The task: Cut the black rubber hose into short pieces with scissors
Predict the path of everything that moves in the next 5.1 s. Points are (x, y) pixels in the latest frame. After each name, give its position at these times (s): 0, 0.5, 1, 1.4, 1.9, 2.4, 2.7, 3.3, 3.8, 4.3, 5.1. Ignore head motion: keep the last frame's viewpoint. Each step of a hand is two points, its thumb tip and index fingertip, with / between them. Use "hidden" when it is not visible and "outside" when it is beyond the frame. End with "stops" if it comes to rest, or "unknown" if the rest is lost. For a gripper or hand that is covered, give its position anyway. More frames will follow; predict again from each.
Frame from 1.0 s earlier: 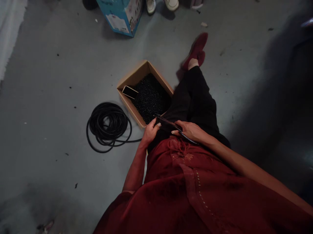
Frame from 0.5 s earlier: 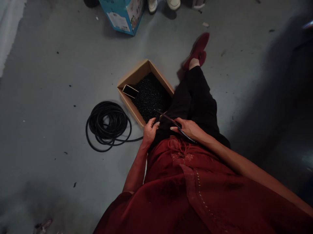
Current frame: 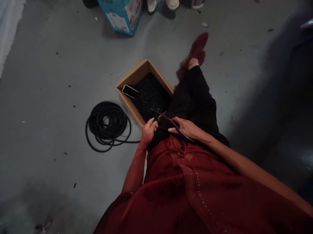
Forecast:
right hand: (169, 130)/(170, 123) (170, 130)/(167, 123) (167, 128)/(169, 127) (167, 129)/(171, 128) (167, 129)/(171, 127) (166, 128)/(171, 127) (165, 128)/(171, 126) stops

